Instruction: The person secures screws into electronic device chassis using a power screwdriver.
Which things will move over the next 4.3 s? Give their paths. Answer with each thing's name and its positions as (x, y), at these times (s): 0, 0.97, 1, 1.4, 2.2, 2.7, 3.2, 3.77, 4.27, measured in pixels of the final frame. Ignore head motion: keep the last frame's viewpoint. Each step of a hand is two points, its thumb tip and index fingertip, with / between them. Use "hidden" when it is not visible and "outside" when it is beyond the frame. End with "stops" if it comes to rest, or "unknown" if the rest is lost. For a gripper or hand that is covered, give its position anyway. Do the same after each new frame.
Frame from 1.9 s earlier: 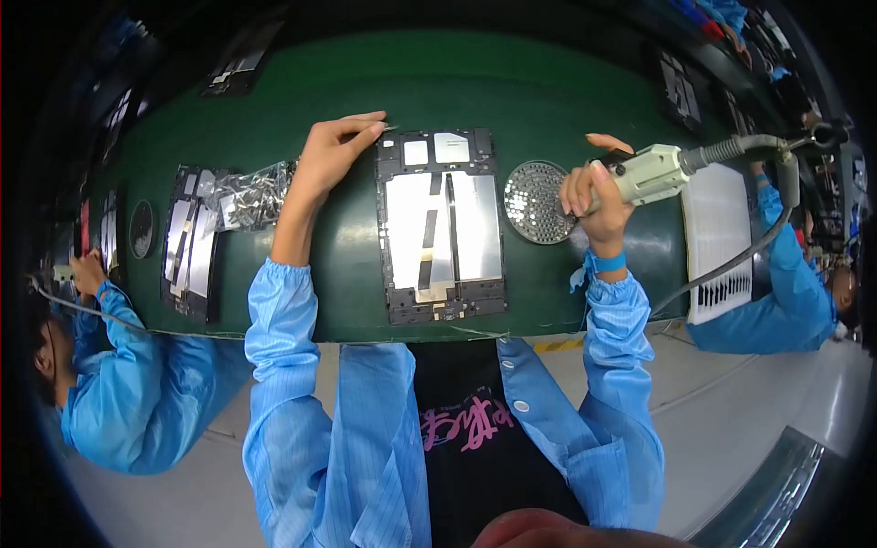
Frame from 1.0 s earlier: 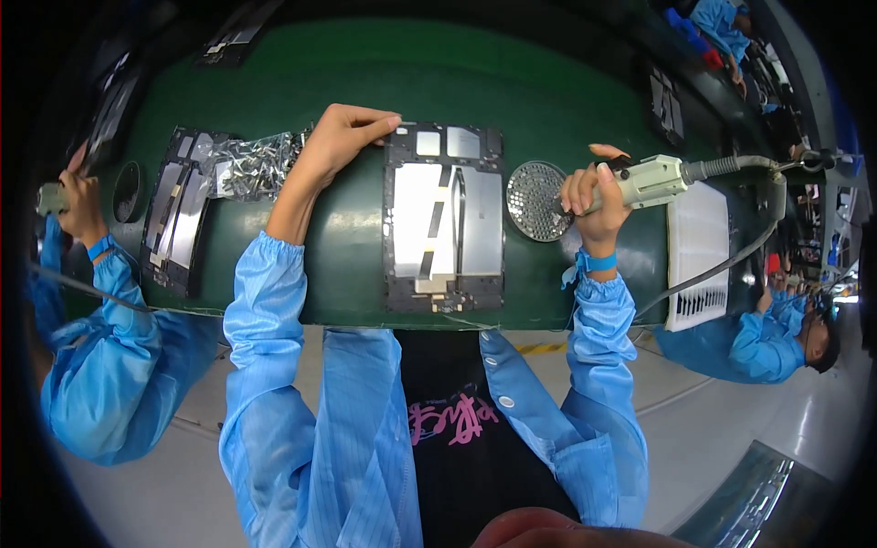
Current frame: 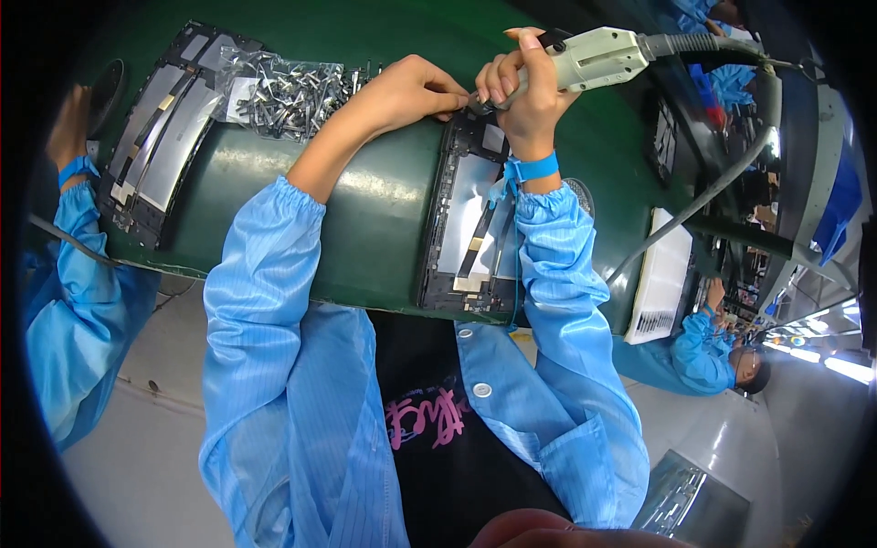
pale green power screwdriver: (592, 62) (577, 50) (580, 51) (565, 49) (613, 61) (672, 111) (696, 240) (667, 234) (666, 231)
black and silver tablet chassis: (476, 216) (476, 216) (476, 216) (476, 216) (509, 159) outside (638, 85) stops
left hand: (466, 102)/(465, 103) (466, 106)/(466, 105) (465, 107)/(465, 106) (452, 91)/(447, 89) (423, 182)/(430, 132) outside (501, 128)/(514, 115) (488, 137)/(495, 126) (486, 135)/(492, 123)
right hand: (530, 36)/(511, 36) (508, 32)/(506, 48) (507, 31)/(506, 48) (501, 27)/(499, 39) (578, 71)/(567, 80) (646, 109)/(635, 114) (670, 212)/(665, 205) (639, 207)/(630, 198) (639, 203)/(631, 195)

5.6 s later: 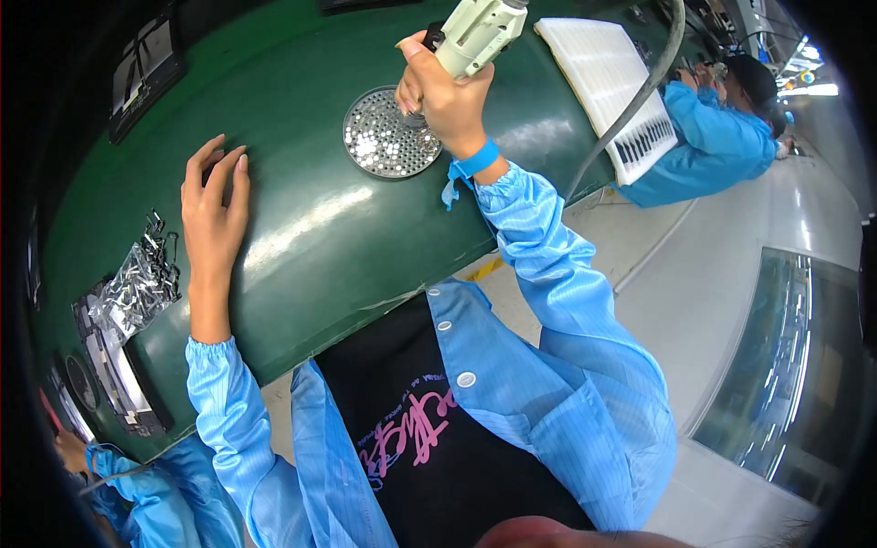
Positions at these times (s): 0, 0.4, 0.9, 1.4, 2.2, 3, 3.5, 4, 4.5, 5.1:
pale green power screwdriver: (477, 33) (477, 35) (474, 35) (463, 40) (474, 38) (491, 21) (402, 22) (433, 30) (430, 37) (421, 35)
black and silver tablet chassis: (367, 4) (367, 4) (367, 4) (367, 4) (367, 4) (367, 4) (263, 4) (233, 14) (290, 213) (294, 217)
left hand: (242, 165)/(238, 151) (240, 165)/(237, 152) (244, 166)/(240, 154) (245, 166)/(241, 155) (247, 165)/(243, 154) (218, 134)/(218, 119) (253, 19)/(209, 44) (178, 47)/(186, 58) (233, 267)/(204, 265) (177, 259)/(165, 260)
right hand: (409, 46)/(406, 50) (414, 41)/(413, 50) (407, 47)/(408, 57) (394, 62)/(386, 62) (405, 59)/(396, 60) (419, 43)/(401, 26) (367, 56)/(364, 41) (387, 54)/(385, 40) (386, 60)/(381, 49) (376, 64)/(376, 52)

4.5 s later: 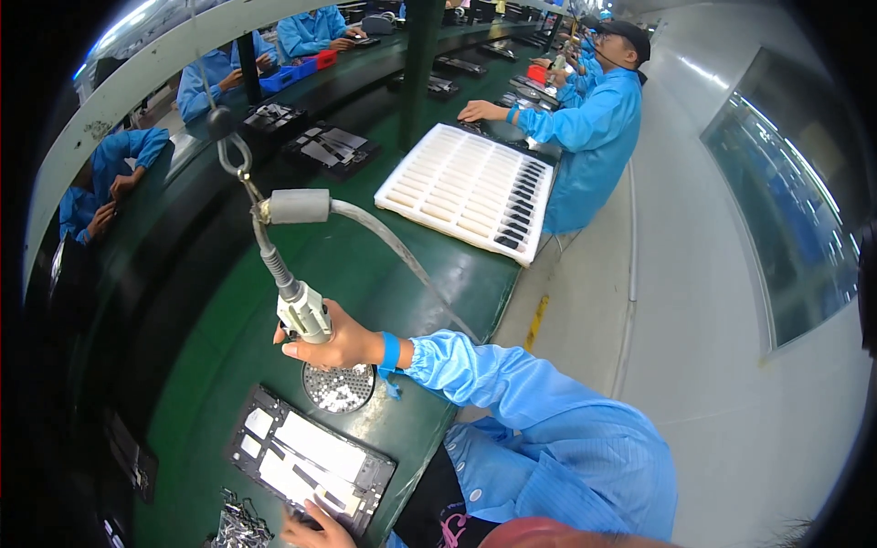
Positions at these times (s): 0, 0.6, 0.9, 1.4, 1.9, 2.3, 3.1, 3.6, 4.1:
left hand: (299, 503)/(278, 508) (255, 511)/(246, 514) (261, 519)/(256, 518) (255, 522)/(251, 527) (205, 516)/(200, 514) (191, 458)/(190, 445) (216, 447)/(219, 447) stops

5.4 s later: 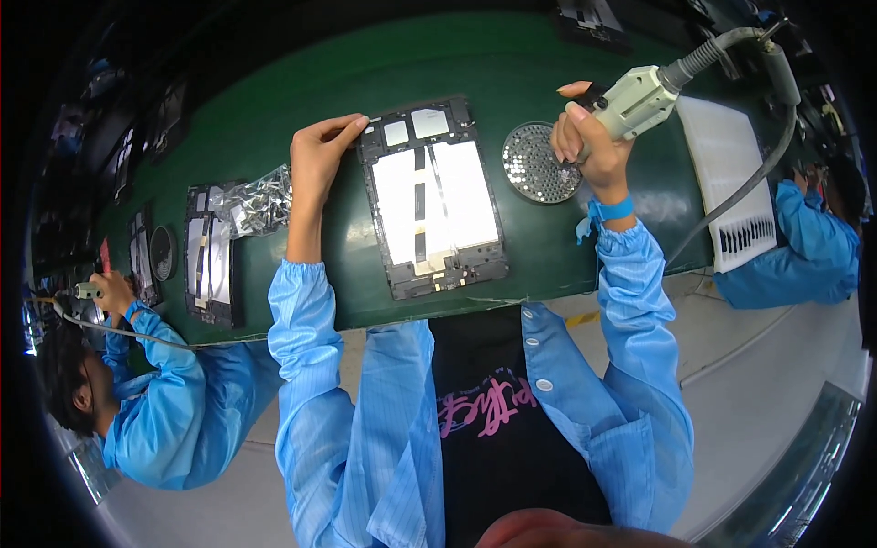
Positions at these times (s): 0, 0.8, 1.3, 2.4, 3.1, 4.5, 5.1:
pale green power screwdriver: hidden (585, 70) (417, 23) (387, 49) (378, 51) (490, 4) (652, 59)
black and silver tablet chassis: (432, 199) (432, 199) (432, 199) (432, 199) (432, 199) (386, 128) (351, 13)
small flex cable part: (371, 119) (400, 135) (398, 137) (390, 141) (392, 141) hidden hidden
left hand: (366, 122)/(363, 121) (389, 136)/(387, 134) (387, 140)/(390, 134) (381, 145)/(385, 138) (382, 145)/(384, 138) (410, 203)/(390, 156) (348, 61)/(327, 34)

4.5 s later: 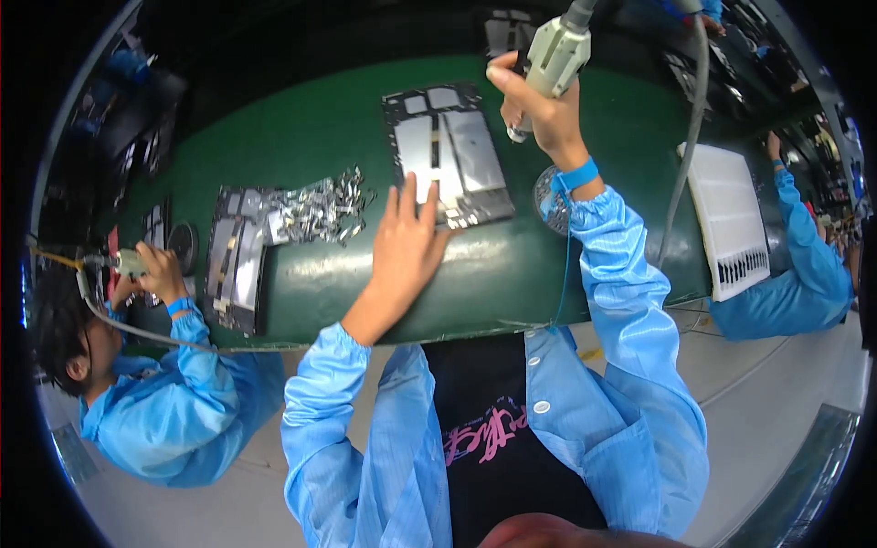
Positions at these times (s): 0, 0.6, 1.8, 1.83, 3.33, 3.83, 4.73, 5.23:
pale green power screwdriver: (555, 62) (673, 117) (632, 123) (631, 123) (661, 148) (653, 161) (644, 158) (661, 165)
black and silver tablet chassis: (445, 158) (401, 44) hidden hidden (333, 92) stops
black and silver tablet chassis: (510, 34) (510, 34) (527, 76) (528, 87) (469, 224) stops
small flex cable part: hidden hidden hidden hidden (369, 162) (375, 145) (379, 141) (407, 124)
left hand: (451, 230)/(440, 184) (396, 86)/(377, 55) (425, 78)/(405, 60) (414, 103)/(392, 81) (376, 158)/(362, 160) (374, 152)/(375, 146) (375, 150)/(376, 142) (399, 134)/(399, 124)
right hand: (496, 73)/(500, 70) (641, 109)/(634, 104) (605, 133)/(603, 127) (605, 132)/(603, 127) (614, 149)/(597, 133) (607, 162)/(590, 147) (597, 157)/(587, 158) (620, 159)/(601, 134)

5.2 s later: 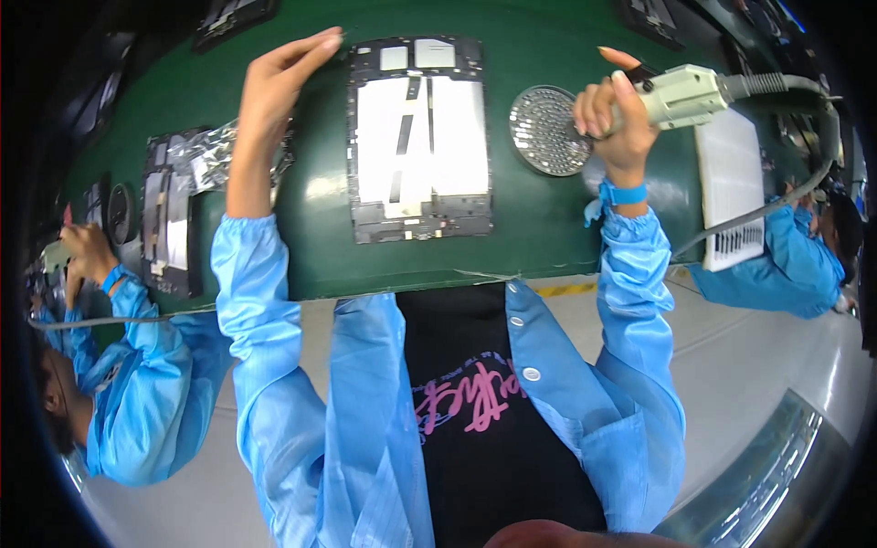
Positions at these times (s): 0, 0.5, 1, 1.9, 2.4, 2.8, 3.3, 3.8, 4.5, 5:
pale green power screwdriver: (677, 97) (670, 96) (669, 93) outside outside outside outside outside outside outside
small flex cable part: (344, 34) (363, 39) (357, 44) (373, 67) (374, 66) (376, 64) (377, 65) (371, 53) hidden hidden
left hand: (332, 47)/(336, 36) (351, 44)/(353, 41) (346, 48)/(349, 42) (359, 72)/(367, 63) (362, 72)/(370, 66) (364, 69)/(370, 63) (367, 71)/(374, 65) (362, 60)/(368, 54) (354, 70)/(360, 72) unknown
right hand: (623, 80)/(598, 47) (613, 80)/(592, 52) (608, 80)/(591, 54) outside outside outside/(322, 2) outside/(302, 5) outside/(330, 1) (317, 10)/(325, 12) outside

